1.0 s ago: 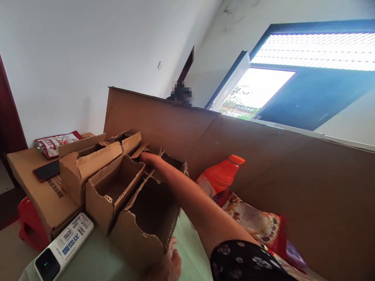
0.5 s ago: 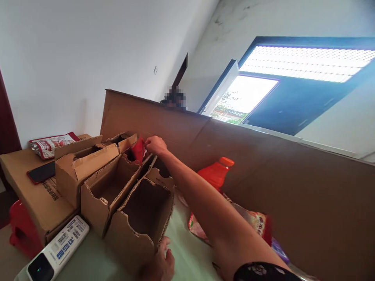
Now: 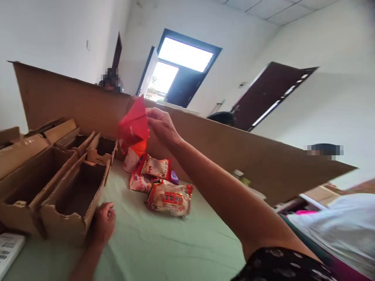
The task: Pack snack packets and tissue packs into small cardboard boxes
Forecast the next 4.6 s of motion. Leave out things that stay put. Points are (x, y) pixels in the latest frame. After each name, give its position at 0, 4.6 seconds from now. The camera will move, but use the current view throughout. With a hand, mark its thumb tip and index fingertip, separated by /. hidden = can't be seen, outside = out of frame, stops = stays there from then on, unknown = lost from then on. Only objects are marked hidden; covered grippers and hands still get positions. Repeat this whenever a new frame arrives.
red snack packet: (134, 125) (165, 176)
right hand: (150, 123)/(147, 125) (66, 86)/(68, 93)

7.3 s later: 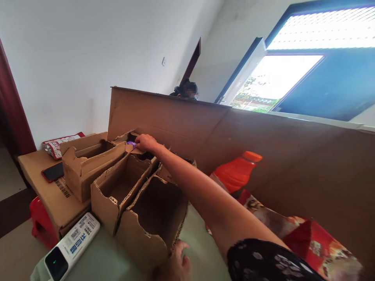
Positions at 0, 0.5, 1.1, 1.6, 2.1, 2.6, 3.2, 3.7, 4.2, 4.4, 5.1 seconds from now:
purple tissue pack: (132, 144) (132, 144) (132, 138) (208, 116) hidden hidden (229, 237) (237, 236) stops
long cardboard box: (154, 221) (154, 221) (154, 221) (154, 221) (154, 221) (154, 221) (154, 221) (154, 221) (154, 221) (154, 221) (155, 209)
right hand: (133, 146)/(135, 143) (128, 152)/(128, 149) (137, 142)/(131, 135) (227, 115)/(223, 108) unknown

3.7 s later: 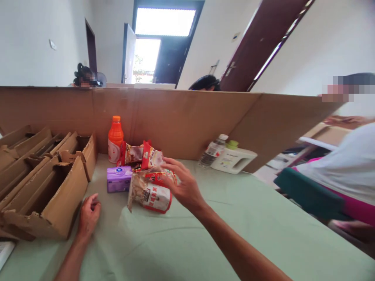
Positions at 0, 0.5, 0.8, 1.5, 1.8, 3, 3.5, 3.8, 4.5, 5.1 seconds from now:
beige and white snack pouch: (150, 194) (150, 194) (150, 194) (150, 194) (150, 194) (160, 200) (215, 202) (254, 210) hidden hidden
long cardboard box: (47, 197) (47, 197) (47, 197) (49, 202) (74, 220) hidden hidden outside stops
left hand: (98, 203)/(98, 195) (119, 183)/(111, 171) (128, 181)/(120, 171) (60, 202)/(58, 184) (54, 242)/(62, 231) unknown
right hand: (161, 175)/(159, 167) (168, 198)/(174, 179) (174, 199)/(182, 181) (180, 200)/(180, 189) (182, 199)/(179, 191) (162, 195)/(161, 191) (227, 201)/(225, 208) (282, 210)/(262, 209) unknown

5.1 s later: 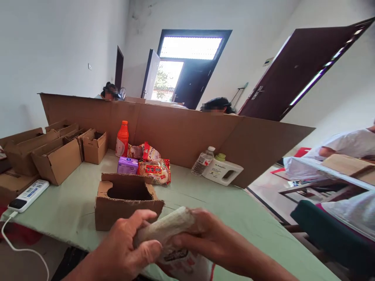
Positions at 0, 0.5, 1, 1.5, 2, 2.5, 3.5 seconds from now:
beige and white snack pouch: (179, 246) (142, 177) (128, 186) (120, 204) (131, 191) (131, 191) hidden
long cardboard box: (127, 201) (135, 204) (134, 196) (134, 194) (134, 193) (133, 196) (130, 196)
left hand: (156, 241)/(155, 220) (118, 209)/(119, 205) (108, 208)/(112, 213) (108, 206)/(114, 211) (107, 209)/(113, 197) (110, 200)/(108, 184) (105, 197)/(107, 185)
right hand: (171, 240)/(175, 245) (143, 171)/(140, 170) (133, 187)/(134, 188) (127, 199)/(126, 202) (169, 202)/(163, 185) (158, 205)/(154, 187) (148, 204)/(143, 187)

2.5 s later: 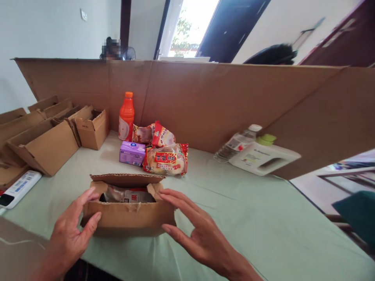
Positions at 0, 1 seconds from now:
left hand: (96, 212)/(94, 190) (92, 205)/(95, 188)
right hand: (166, 222)/(161, 195) (150, 219)/(145, 192)

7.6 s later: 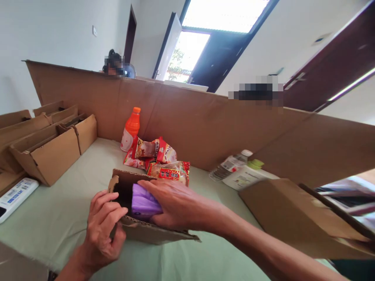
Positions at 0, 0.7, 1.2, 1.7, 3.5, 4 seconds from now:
purple tissue pack: (146, 201) (132, 206) (140, 203) hidden hidden hidden
small cardboard box: (146, 212) (144, 203) (147, 206) (157, 211) hidden hidden
left hand: (116, 218)/(129, 212) (118, 219)/(124, 207) (117, 210)/(108, 187) (117, 211)/(119, 190) unknown
right hand: (153, 214)/(140, 193) (139, 212)/(130, 201) (178, 231)/(167, 207) (166, 213)/(160, 197) unknown

